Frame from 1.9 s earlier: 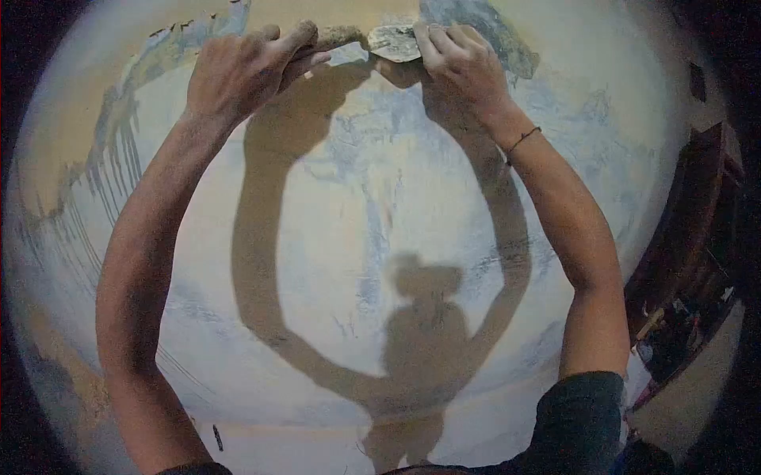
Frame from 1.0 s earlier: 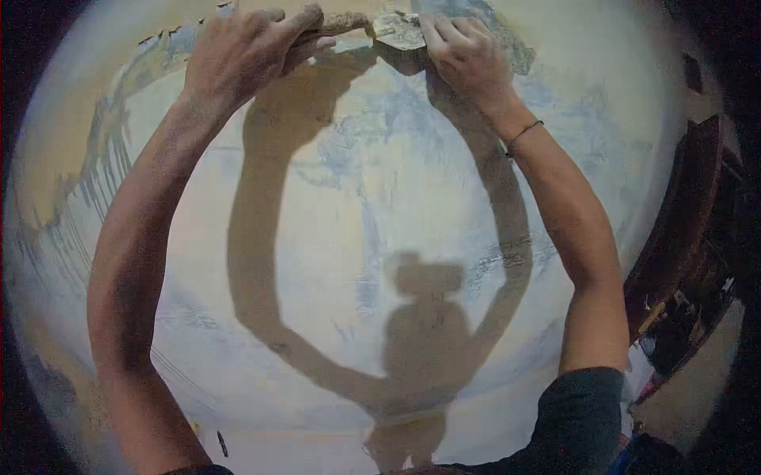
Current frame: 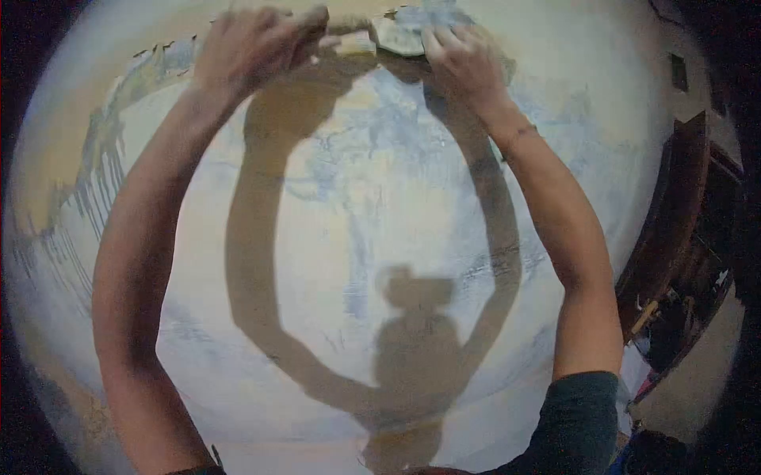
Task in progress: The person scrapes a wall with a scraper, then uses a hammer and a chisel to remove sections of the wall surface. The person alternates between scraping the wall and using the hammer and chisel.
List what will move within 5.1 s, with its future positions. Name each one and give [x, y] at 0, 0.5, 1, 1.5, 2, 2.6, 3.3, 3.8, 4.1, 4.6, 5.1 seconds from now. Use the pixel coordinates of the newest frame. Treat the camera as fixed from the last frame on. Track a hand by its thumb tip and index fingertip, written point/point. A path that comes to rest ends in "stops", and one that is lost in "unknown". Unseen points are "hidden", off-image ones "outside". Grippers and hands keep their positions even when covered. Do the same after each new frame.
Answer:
pointed metal trowel with wooden handle: [370, 27] [378, 13] outside [398, 12] [405, 14] outside outside [416, 20] [319, 85] [304, 65] [305, 78]
left hand: [319, 41]/[309, 20] [328, 30]/[314, 12] [342, 6]/outside [342, 13]/outside [359, 10]/outside [356, 3]/outside outside [372, 25]/[364, 3] [266, 105]/[264, 75] [245, 82]/[229, 70] [248, 82]/[234, 67]
right hand: [435, 45]/[428, 27] [435, 37]/[433, 22] [446, 20]/[445, 12] [444, 28]/[449, 22] [441, 31]/[448, 24] [435, 21]/[441, 17] [441, 7]/[445, 9] [446, 41]/[451, 37] [365, 101]/[378, 97] [350, 26]/[348, 56] [307, 57]/[340, 50]

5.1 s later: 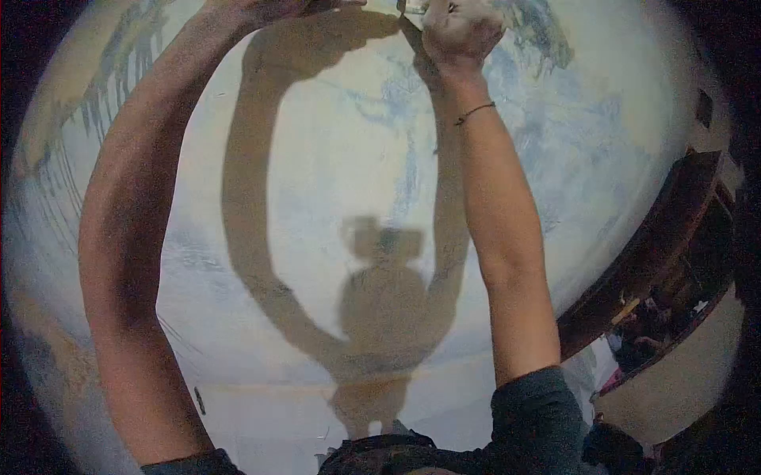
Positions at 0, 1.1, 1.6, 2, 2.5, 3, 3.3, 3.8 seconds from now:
pointed metal trowel with wooden handle: [402, 5] outside outside outside outside outside outside outside
right hand: outside outside/[427, 1] outside/[411, 1] unknown

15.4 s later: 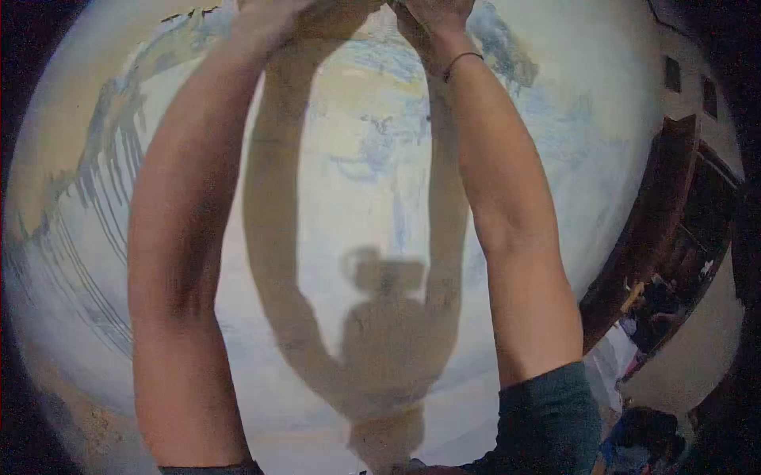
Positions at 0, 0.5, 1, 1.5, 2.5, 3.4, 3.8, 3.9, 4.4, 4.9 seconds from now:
pointed metal trowel with wooden handle: hidden [373, 446] outside outside [401, 362] [438, 68] [430, 69] [438, 62] [430, 57] [429, 56]
left hand: outside [346, 443]/[346, 429] outside outside [249, 397]/[253, 384] [340, 80]/[368, 34] [344, 59]/[367, 41] [350, 60]/[376, 42] [350, 71]/[359, 51] [347, 66]/[359, 50]
right hand: outside [417, 466]/[421, 460] outside outside [403, 399]/[410, 353] [419, 68]/[411, 53] [405, 63]/[400, 49] [407, 60]/[400, 42] [383, 60]/[382, 50] [385, 58]/[384, 47]

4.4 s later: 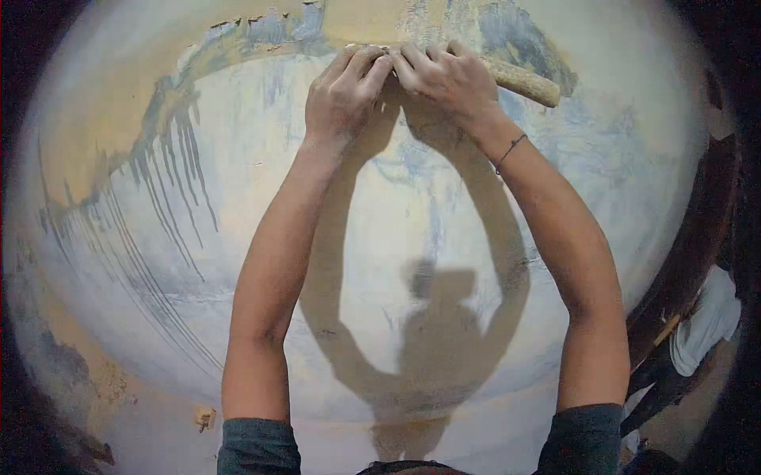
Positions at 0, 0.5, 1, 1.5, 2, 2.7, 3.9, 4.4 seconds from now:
pointed metal trowel with wooden handle: [452, 64] [451, 63] [457, 49] [461, 58] [471, 18] [459, 387] [548, 269] [509, 93]
left hand: [380, 77]/[386, 60] [378, 73]/[387, 59] [383, 54]/[394, 34] [388, 67]/[392, 53] [414, 27]/[419, 13] [383, 419]/[386, 401] [399, 442]/[399, 433] [358, 312]/[358, 301]
right hand: [410, 67]/[409, 58] [412, 66]/[410, 55] [418, 48]/[412, 25] [423, 60]/[419, 48] [433, 27]/[428, 10] [432, 386]/[436, 384] [507, 259]/[503, 241] [472, 82]/[455, 64]

